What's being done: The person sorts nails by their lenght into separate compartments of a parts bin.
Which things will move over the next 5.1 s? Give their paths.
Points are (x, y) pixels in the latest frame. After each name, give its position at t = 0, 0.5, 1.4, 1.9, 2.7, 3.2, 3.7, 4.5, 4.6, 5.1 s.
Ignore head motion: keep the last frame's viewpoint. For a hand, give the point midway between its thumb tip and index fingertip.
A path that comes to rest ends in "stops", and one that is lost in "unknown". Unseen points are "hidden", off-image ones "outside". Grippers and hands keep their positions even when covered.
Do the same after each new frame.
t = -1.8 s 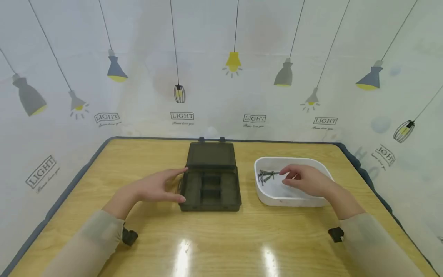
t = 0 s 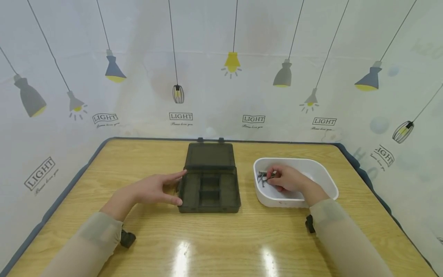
long metal nail: (267, 179) (266, 179) (245, 159) (223, 164) (205, 176) (198, 180) (196, 184) (185, 191) stops
right hand: (266, 178) (267, 174) (245, 160) (223, 164) (207, 170) (200, 176) (199, 177) (242, 163) (252, 162) (268, 173)

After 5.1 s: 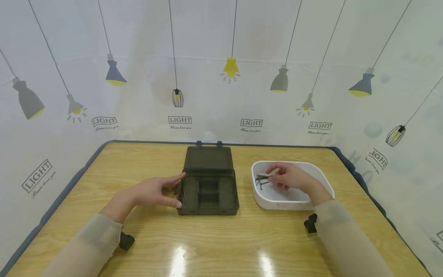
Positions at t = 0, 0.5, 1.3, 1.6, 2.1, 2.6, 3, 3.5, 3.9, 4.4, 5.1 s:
long metal nail: hidden hidden hidden hidden (267, 180) (266, 177) (266, 175) (261, 164) (245, 164) (216, 172) (198, 183)
right hand: (266, 175) (264, 178) (265, 180) (265, 180) (265, 179) (265, 176) (266, 174) (260, 164) (243, 163) (217, 170) (199, 177)

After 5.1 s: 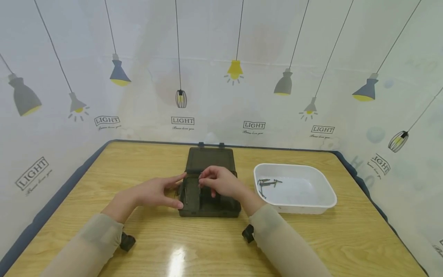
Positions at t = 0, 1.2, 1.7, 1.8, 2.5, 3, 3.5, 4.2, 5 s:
long metal nail: (200, 185) (187, 195) stops
long metal nail: hidden hidden hidden hidden hidden hidden hidden (269, 181) (270, 168)
right hand: (201, 178) (202, 180) (236, 167) (247, 165) (268, 181) (266, 182) (268, 183) (268, 182) (269, 169)

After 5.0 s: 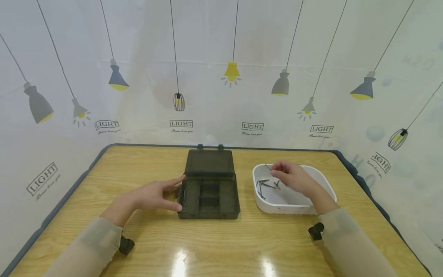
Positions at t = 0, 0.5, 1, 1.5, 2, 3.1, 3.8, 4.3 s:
long metal nail: (269, 168) (262, 167) (247, 168) (226, 174) (210, 179) (197, 191) (186, 199) (186, 199)
right hand: (269, 170) (260, 167) (246, 168) (227, 171) (212, 175) (199, 185) (206, 180) (252, 169)

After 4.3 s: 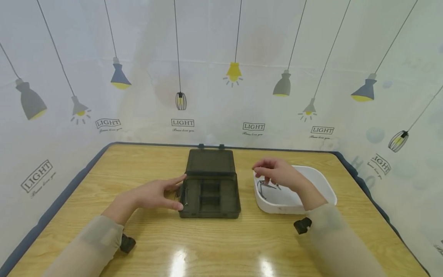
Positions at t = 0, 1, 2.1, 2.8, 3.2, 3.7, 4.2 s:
long metal nail: hidden (268, 184) (269, 178) (257, 171) (241, 172) (222, 181) (207, 187)
right hand: (253, 169) (268, 185) (269, 179) (256, 173) (240, 171) (223, 177) (209, 180)

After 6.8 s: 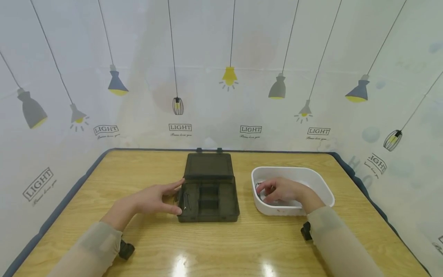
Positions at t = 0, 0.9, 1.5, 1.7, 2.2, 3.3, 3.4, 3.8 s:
long metal nail: hidden (262, 194) (262, 190) (261, 187) (257, 184) (217, 182) (214, 182) (207, 188)
right hand: (258, 195) (260, 192) (261, 188) (261, 185) (256, 178) (218, 180) (216, 181) (208, 183)

